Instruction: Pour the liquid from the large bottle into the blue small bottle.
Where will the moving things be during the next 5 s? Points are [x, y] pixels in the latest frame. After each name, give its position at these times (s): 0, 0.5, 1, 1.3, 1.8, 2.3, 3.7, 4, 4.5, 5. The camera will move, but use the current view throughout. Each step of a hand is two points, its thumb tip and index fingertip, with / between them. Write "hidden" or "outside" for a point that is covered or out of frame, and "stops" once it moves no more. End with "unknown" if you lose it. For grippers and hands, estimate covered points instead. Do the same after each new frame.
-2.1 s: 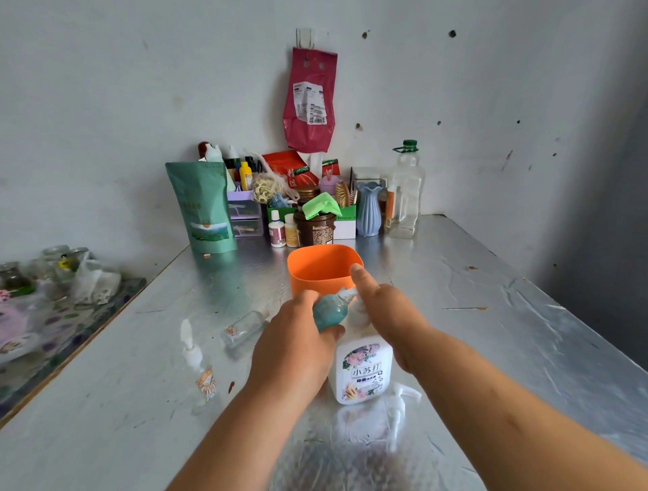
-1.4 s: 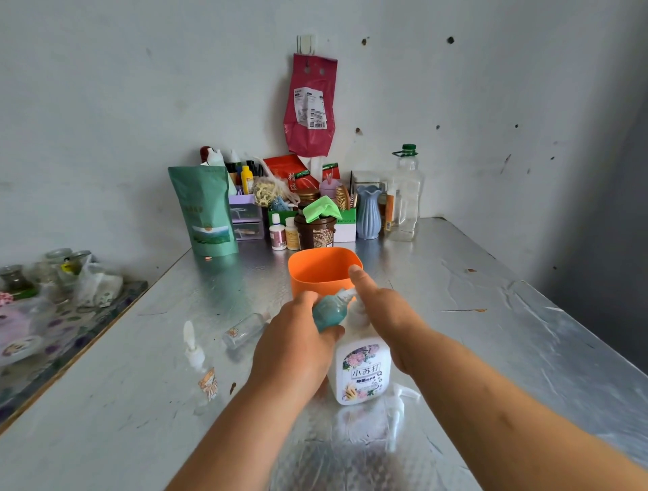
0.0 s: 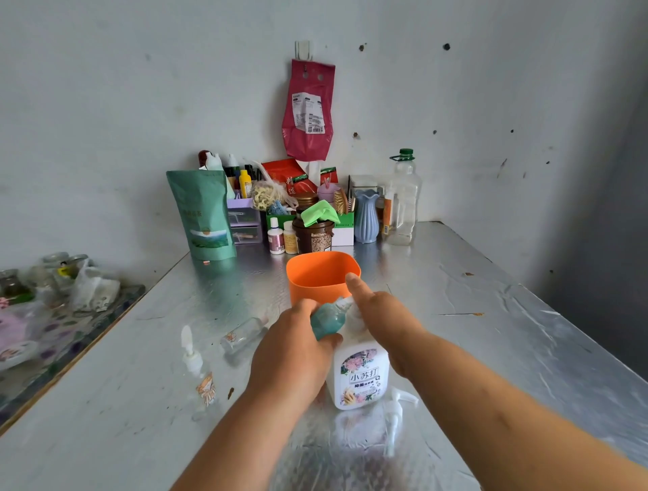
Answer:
small blue translucent bottle: [326, 320] [326, 318] [327, 319] [326, 319] [328, 323] [327, 320] [327, 326] [324, 328] stops
left hand: [342, 329]/[329, 309] [343, 326]/[330, 306] [343, 328]/[331, 308] [343, 328]/[330, 307] [344, 332]/[330, 311] [344, 330]/[330, 311] [339, 341]/[330, 312] [334, 352]/[324, 322] [333, 350]/[327, 323] [332, 344]/[327, 319]

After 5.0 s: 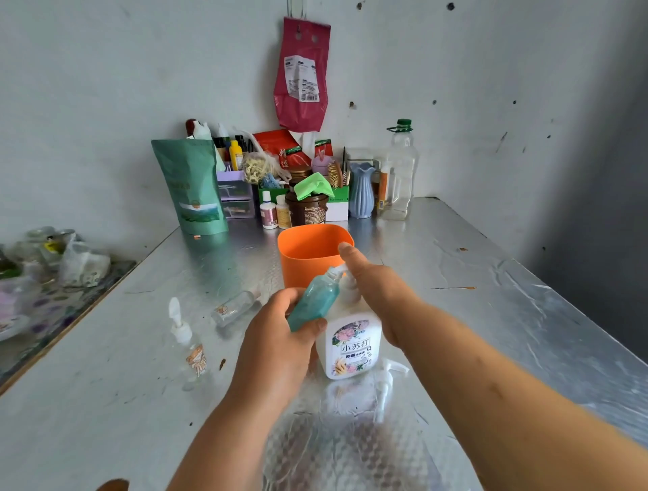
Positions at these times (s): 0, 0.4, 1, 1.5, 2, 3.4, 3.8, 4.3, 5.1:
right hand: [336, 239]/[336, 274] [344, 244]/[343, 280] [335, 238]/[333, 274] [344, 252]/[348, 281] [337, 236]/[336, 273] [342, 243]/[343, 277] [344, 241]/[348, 270] [342, 243]/[343, 278] [343, 249]/[346, 281]

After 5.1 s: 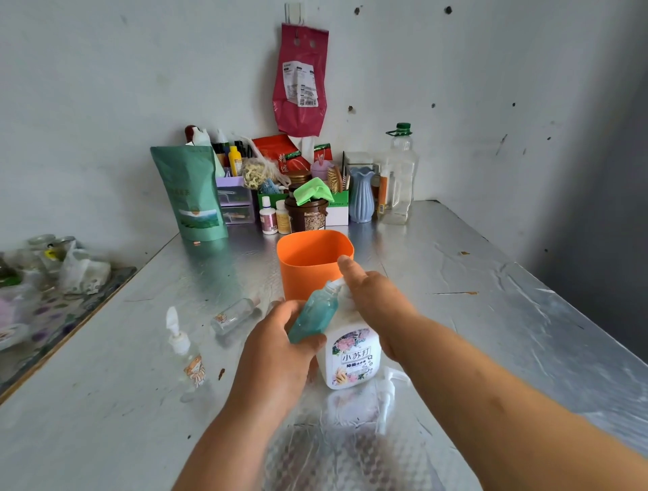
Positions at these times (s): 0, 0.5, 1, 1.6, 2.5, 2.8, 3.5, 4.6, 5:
right hand: [342, 256]/[346, 288] [340, 248]/[339, 276] [341, 249]/[341, 277] [346, 254]/[341, 274] [344, 252]/[342, 278] [341, 256]/[344, 282] [342, 254]/[342, 272] stops

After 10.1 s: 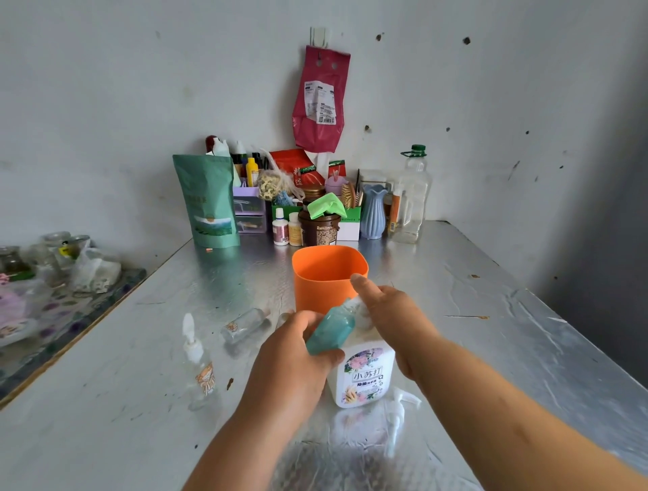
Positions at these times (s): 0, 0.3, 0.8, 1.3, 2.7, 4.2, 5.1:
small blue translucent bottle: [330, 331] [331, 327] [331, 331] [333, 329] [318, 326] [327, 324] [330, 325]
left hand: [345, 351]/[340, 327] [346, 344]/[340, 317] [344, 352]/[340, 323] [346, 343]/[345, 321] [328, 334]/[326, 316] [339, 337]/[328, 313] [342, 339]/[331, 313]
right hand: [355, 270]/[355, 292] [357, 266]/[356, 288] [356, 274]/[353, 290] [356, 268]/[358, 289] [376, 247]/[343, 299] [357, 280]/[354, 291] [361, 280]/[358, 292]

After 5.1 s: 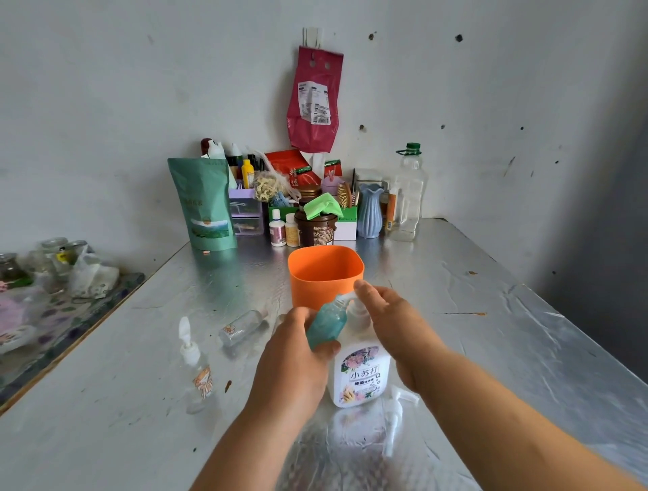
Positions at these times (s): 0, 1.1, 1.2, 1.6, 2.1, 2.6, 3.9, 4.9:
right hand: [356, 279]/[354, 292] [356, 280]/[352, 293] [351, 277]/[348, 296] [353, 275]/[350, 291] [349, 272]/[352, 288] [353, 274]/[357, 287] [345, 273]/[348, 293] [349, 273]/[346, 301]

